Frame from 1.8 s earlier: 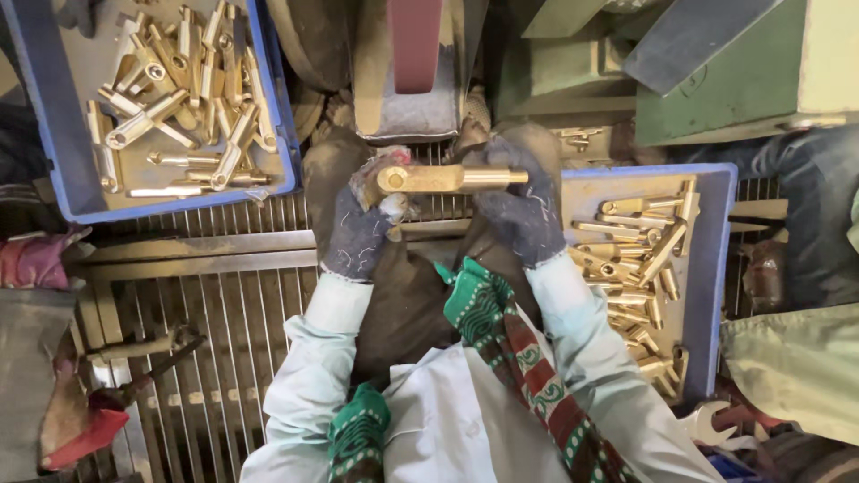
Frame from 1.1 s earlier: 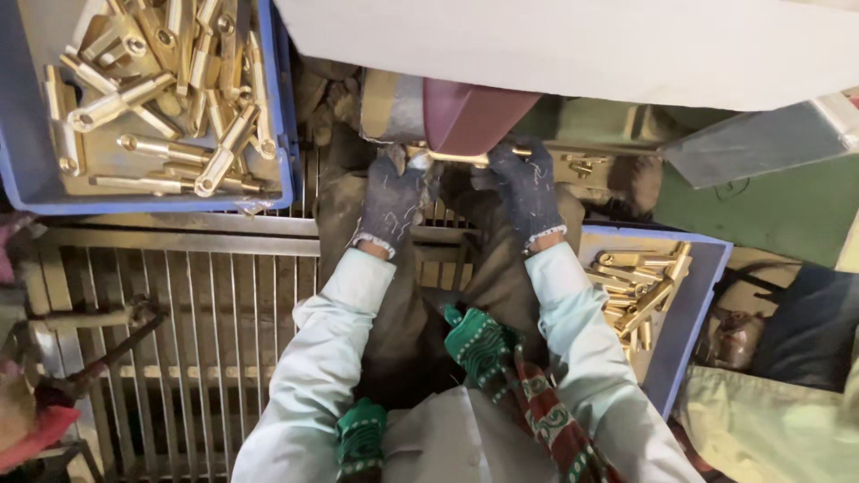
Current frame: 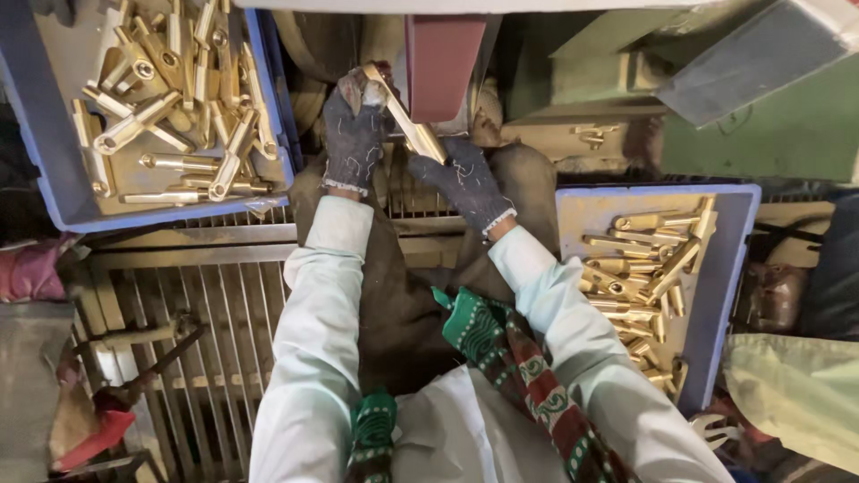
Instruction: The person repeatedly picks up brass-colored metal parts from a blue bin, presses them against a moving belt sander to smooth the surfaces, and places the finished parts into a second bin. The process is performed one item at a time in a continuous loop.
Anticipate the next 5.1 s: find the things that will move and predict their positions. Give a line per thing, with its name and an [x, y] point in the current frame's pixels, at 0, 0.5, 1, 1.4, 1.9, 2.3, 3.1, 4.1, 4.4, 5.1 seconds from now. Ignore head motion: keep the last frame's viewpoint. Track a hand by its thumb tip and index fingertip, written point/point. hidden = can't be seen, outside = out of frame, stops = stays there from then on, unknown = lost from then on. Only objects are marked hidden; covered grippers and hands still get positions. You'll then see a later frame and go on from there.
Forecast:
brass part with eye hole and stem: [407, 118] [407, 124] [437, 179] [436, 128] [432, 119] [440, 124] [477, 123] [457, 117] [445, 125] [452, 202]
left hand: [380, 87]/[375, 79] [377, 94]/[364, 85] [381, 195]/[377, 149] [388, 140]/[389, 126] [395, 122]/[395, 137] [403, 138]/[400, 117] [433, 121]/[422, 117] [407, 130]/[406, 124] [404, 122]/[401, 120] [406, 219]/[420, 164]
right hand: [414, 164]/[417, 155] [417, 164]/[422, 144] [470, 202]/[479, 153] [469, 130]/[477, 105] [459, 107]/[463, 98] [467, 121]/[482, 99] [509, 121]/[521, 101] [483, 117]/[501, 90] [465, 125]/[473, 96] [473, 239]/[490, 194]

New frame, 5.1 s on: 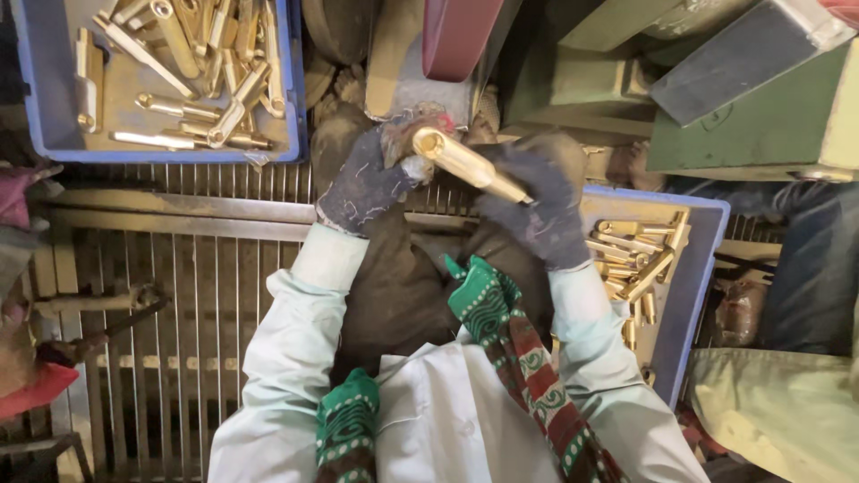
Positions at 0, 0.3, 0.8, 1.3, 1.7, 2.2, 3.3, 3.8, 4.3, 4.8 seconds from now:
brass part with eye hole and stem: [470, 165] [489, 130] [483, 131] [449, 135] [448, 171] [473, 145] [457, 179] [446, 180] hidden hidden
left hand: [429, 166]/[443, 125] [440, 128]/[443, 115] [439, 125]/[434, 108] [446, 125]/[445, 106] [438, 135]/[434, 125] [452, 116]/[458, 115] [451, 135]/[450, 130] [438, 123]/[447, 125] [444, 187]/[438, 185] [447, 187]/[436, 185]
right hand: [482, 208]/[504, 165] [511, 134]/[528, 113] [501, 141]/[519, 116] [434, 190]/[441, 149] [435, 190]/[436, 175] [455, 160]/[451, 157] [434, 188]/[439, 171] [456, 207]/[450, 190] [602, 252]/[634, 232] [640, 259]/[635, 259]

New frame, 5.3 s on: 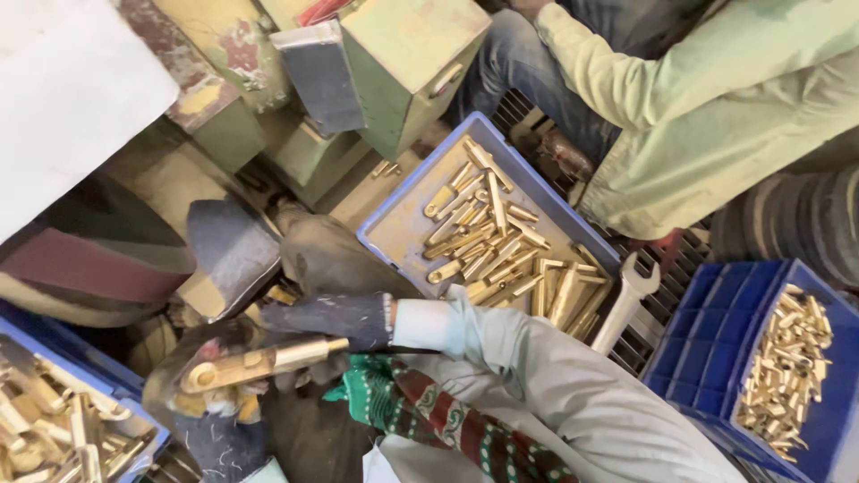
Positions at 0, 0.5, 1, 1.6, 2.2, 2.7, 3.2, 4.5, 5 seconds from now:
brass part with eye hole and stem: [262, 365] [176, 309] [163, 277] [152, 325] [133, 303] [139, 296] [153, 334] [144, 286] [177, 282]
left hand: [227, 357]/[225, 349] [138, 358]/[128, 329] [134, 309]/[146, 310] [109, 368]/[96, 337] [82, 306]/[87, 298] [96, 297]/[93, 301] [102, 389]/[80, 356] [120, 324]/[116, 308] [135, 328]/[130, 297]
right hand: [279, 313]/[272, 358] [211, 297]/[199, 271] [170, 253]/[179, 238] [194, 324]/[171, 294] [157, 330]/[164, 313] [147, 316]/[149, 299] [188, 324]/[174, 286] [164, 272]/[163, 244] [208, 272]/[198, 235]

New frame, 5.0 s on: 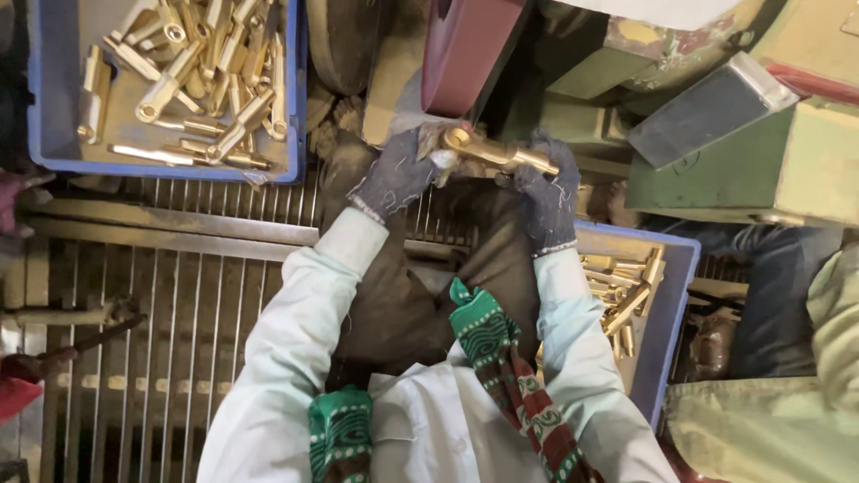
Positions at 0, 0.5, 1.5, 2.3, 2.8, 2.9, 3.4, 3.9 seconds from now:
brass part with eye hole and stem: [498, 153] [483, 143] [455, 140] [491, 185] [471, 152] [472, 143] [493, 145] [469, 174]
left hand: [454, 151]/[461, 129] [443, 138]/[444, 132] [417, 132]/[418, 134] [433, 183]/[444, 151] [428, 153]/[422, 150] [430, 148]/[423, 145] [452, 135]/[456, 130] [442, 162]/[448, 141]
right hand: [524, 169]/[533, 140] [506, 138]/[511, 131] [476, 130]/[484, 119] [506, 212]/[536, 183] [490, 146]/[503, 133] [493, 147]/[506, 133] [514, 158]/[528, 147] [472, 212]/[486, 177]

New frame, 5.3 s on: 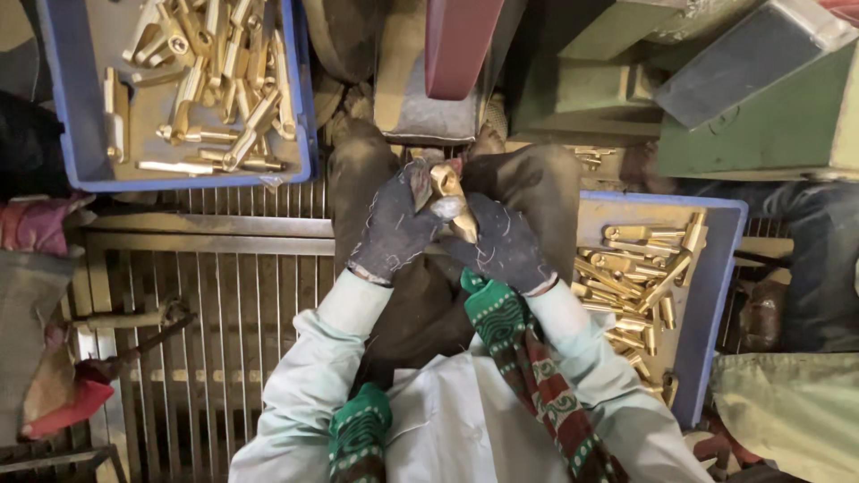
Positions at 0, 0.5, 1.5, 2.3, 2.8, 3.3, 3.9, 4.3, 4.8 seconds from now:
brass part with eye hole and stem: [452, 201] [454, 165] [380, 201] hidden hidden [215, 96] stops
brass part with eye hole and stem: hidden hidden hidden [581, 266] [567, 220] [481, 189] [467, 125] [470, 134] [430, 96]
left hand: [454, 204]/[449, 168] [443, 137]/[453, 123] [360, 156]/[374, 149] [306, 149]/[330, 132] [434, 200]/[435, 175] [444, 205]/[445, 170] [429, 128]/[427, 127] [430, 140]/[430, 118] [400, 76]/[396, 54]
right hand: [449, 249]/[456, 200] [430, 223]/[434, 179] [465, 255]/[475, 220] [559, 284]/[561, 267] [559, 256]/[559, 207] [508, 201]/[517, 164] [493, 117]/[500, 106] [494, 152]/[503, 121] [437, 145]/[439, 137]

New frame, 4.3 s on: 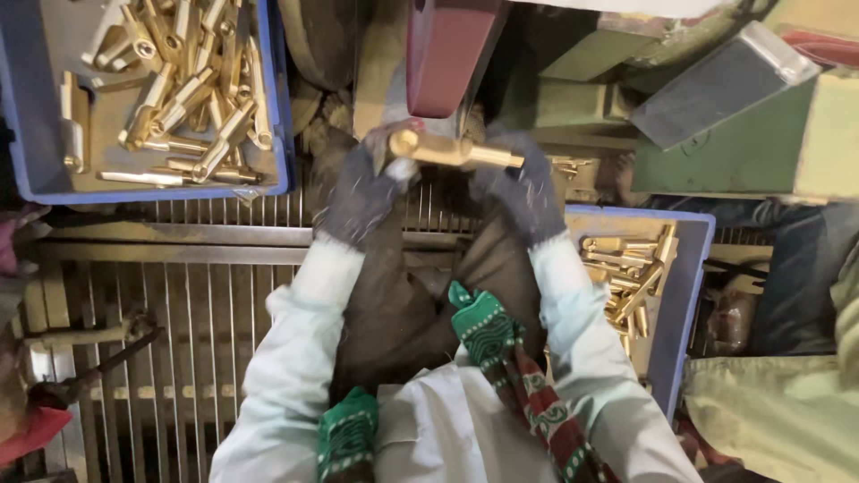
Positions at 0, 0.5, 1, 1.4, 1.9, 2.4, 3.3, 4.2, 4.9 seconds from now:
brass part with eye hole and stem: [456, 150] [415, 110] [410, 128] [412, 126] [449, 133] [434, 124] [471, 164] [472, 128] [460, 132]
left hand: [417, 157]/[416, 133] [385, 91]/[380, 66] [379, 100]/[359, 96] [380, 105]/[368, 81] [401, 146]/[403, 124] [397, 125]/[399, 126] [421, 177]/[420, 135] [432, 127]/[430, 133] [415, 134]/[415, 132]
right hand: [480, 168]/[489, 136] [423, 160]/[424, 150] [422, 151]/[421, 156] [428, 171]/[430, 149] [481, 144]/[486, 118] [463, 122]/[469, 111] [501, 178]/[516, 124] [499, 127]/[509, 110] [479, 130]/[486, 114]

